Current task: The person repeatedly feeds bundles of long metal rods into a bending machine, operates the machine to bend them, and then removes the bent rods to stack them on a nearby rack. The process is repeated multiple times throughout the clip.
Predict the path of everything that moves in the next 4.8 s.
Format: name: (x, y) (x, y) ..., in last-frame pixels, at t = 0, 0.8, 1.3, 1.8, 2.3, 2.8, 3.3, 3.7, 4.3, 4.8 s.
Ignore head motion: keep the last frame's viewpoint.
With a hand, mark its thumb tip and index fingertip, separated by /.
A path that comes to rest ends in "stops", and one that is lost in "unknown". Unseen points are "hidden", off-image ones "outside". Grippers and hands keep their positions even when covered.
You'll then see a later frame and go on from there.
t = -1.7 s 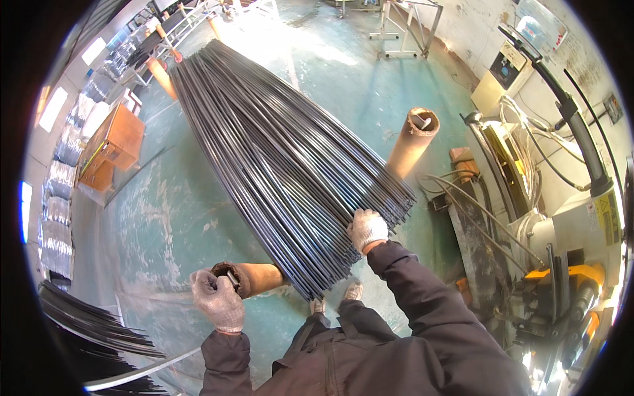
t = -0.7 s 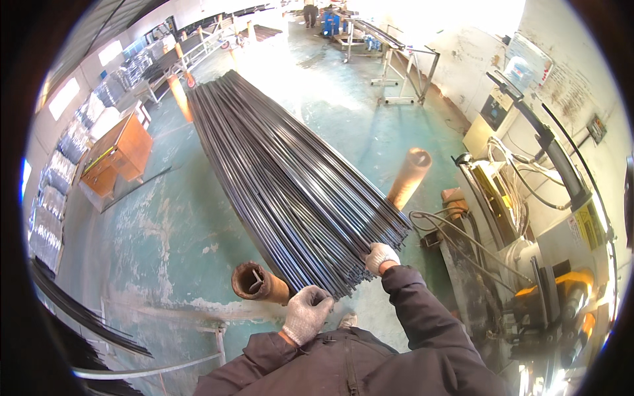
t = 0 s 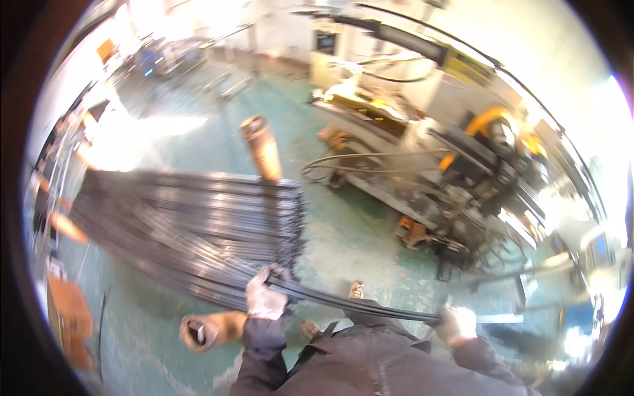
bundle of long dark metal rods: (277, 284) (426, 203) (470, 176) (487, 187) (491, 180) (518, 165) (485, 158) (480, 114) (475, 115) (507, 162)
left hand: (262, 265)/(267, 265) (418, 109)/(412, 107) (364, 78)/(366, 84) (385, 96)/(387, 99) (378, 86)/(385, 91) (380, 94)/(386, 97) (397, 102)/(401, 106) (320, 69)/(326, 72) (304, 87)/(309, 92) (353, 141)/(348, 144)
right hand: (441, 322)/(449, 320) (504, 240)/(502, 235) (520, 196)/(516, 194) (511, 187)/(506, 184) (514, 187)/(501, 183) (507, 204)/(496, 206) (463, 232)/(458, 237) (447, 263)/(445, 266) (441, 259)/(435, 266) (442, 249)/(437, 256)

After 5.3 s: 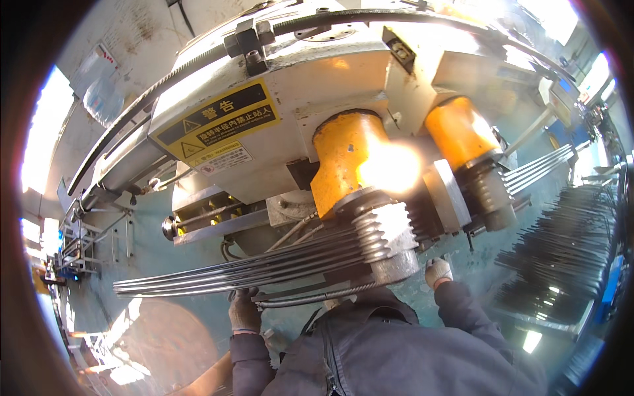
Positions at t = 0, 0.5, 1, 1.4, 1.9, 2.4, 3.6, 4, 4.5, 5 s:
bundle of long dark metal rods: (421, 228) (421, 228) (421, 228) (456, 239) (446, 240) (443, 234) (432, 233) (431, 235) (425, 236) (435, 232)
left hand: (267, 297)/(256, 288) (268, 308)/(269, 303) (189, 285)/(204, 278) (104, 270)/(113, 244) (81, 152)/(92, 124) outside outside unknown
right hand: (427, 263)/(429, 266) (434, 300)/(434, 304) (437, 258)/(437, 254) (457, 217)/(448, 204) (443, 187)/(434, 179) (437, 189)/(428, 182) (426, 193)/(423, 179) (425, 191)/(422, 179) (422, 198)/(414, 191) (423, 204)/(423, 184)

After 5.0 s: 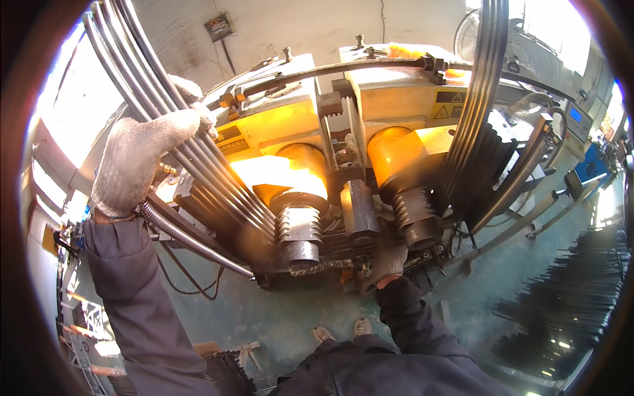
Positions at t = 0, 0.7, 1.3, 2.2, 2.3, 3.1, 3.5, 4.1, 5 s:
bundle of long dark metal rods: (347, 243) (367, 254) (320, 377) hidden hidden hidden hidden hidden hidden
left hand: (188, 123)/(194, 97) (182, 161)/(187, 139) outside unknown
right hand: (379, 233)/(380, 215) (375, 249)/(376, 234) (334, 328)/(333, 318) unknown

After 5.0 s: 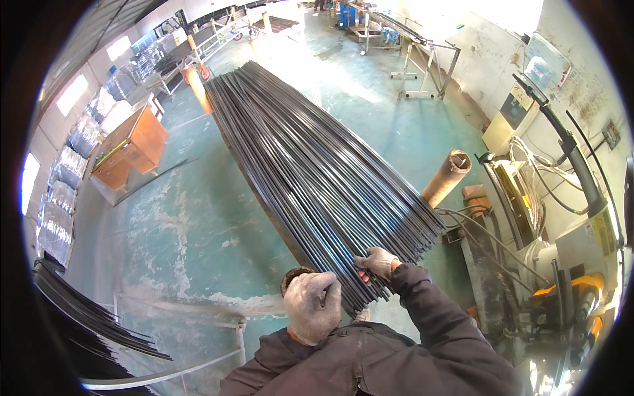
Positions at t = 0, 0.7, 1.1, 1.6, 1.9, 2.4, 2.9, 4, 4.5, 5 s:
bundle of long dark metal rods: (287, 188) (348, 255) (435, 317) (537, 323) (555, 322) (566, 313) (558, 334) (547, 339) (563, 311) (561, 296)
left hand: (336, 285)/(333, 280) (369, 263)/(374, 269) (430, 263)/(430, 265) (557, 274)/(556, 268) (560, 205)/(558, 198) (547, 190)/(545, 196) (547, 212)/(544, 220) (547, 218)/(548, 222) (546, 230)/(547, 235) (500, 130)/(506, 135)
right hand: (354, 256)/(360, 264) outside outside (526, 374)/(528, 369) (539, 384)/(537, 381) (563, 355)/(561, 354) (556, 343)/(554, 344) (531, 365)/(526, 361) (513, 353)/(503, 355) (461, 358)/(460, 362)

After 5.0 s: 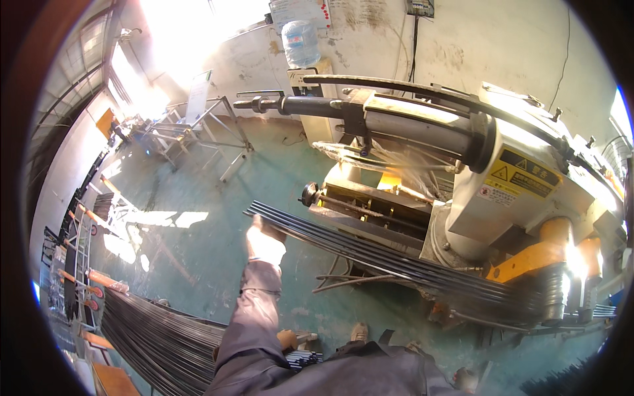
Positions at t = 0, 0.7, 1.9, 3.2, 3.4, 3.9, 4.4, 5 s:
bundle of long dark metal rods: (505, 295) (497, 296) (501, 338) (539, 294) (537, 291) (545, 301) (541, 302) (533, 299)
left hand: (256, 213)/(269, 208) (250, 209)/(251, 201) (358, 306)/(358, 301) (384, 247)/(399, 243) (412, 246)/(399, 233) (485, 147)/(469, 129) (627, 179)/(619, 148) unknown
right hand: (456, 372)/(461, 371) (451, 371)/(452, 372) (473, 352)/(475, 352) (563, 306)/(555, 297) (564, 299)/(556, 291) (568, 289)/(566, 283) (568, 291)/(563, 286) (554, 292)/(556, 283)

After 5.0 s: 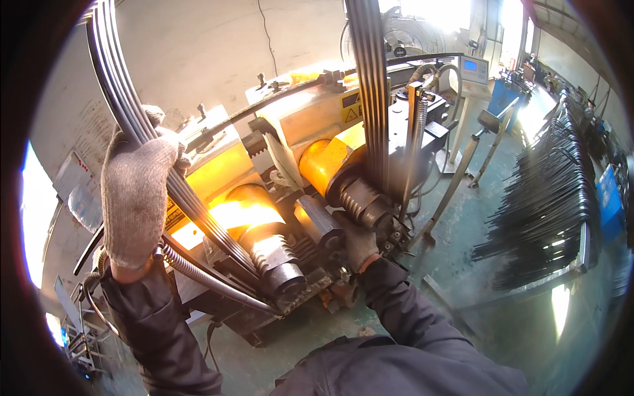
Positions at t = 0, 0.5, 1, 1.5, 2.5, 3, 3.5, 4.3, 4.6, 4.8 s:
bundle of long dark metal rods: (322, 254) (322, 254) (320, 253) (317, 257) (314, 256) (341, 261) (373, 344) hidden hidden hidden
left hand: (171, 138)/(166, 121) (169, 144)/(161, 124) (168, 141)/(163, 125) (167, 186)/(168, 159) (167, 187)/(169, 165) (150, 248)/(138, 213) unknown
right hand: (335, 228)/(331, 219) (337, 219)/(334, 218) (338, 220)/(331, 216) (336, 230)/(331, 226) (337, 234)/(329, 227) (350, 252)/(344, 235) (361, 324)/(358, 321) unknown

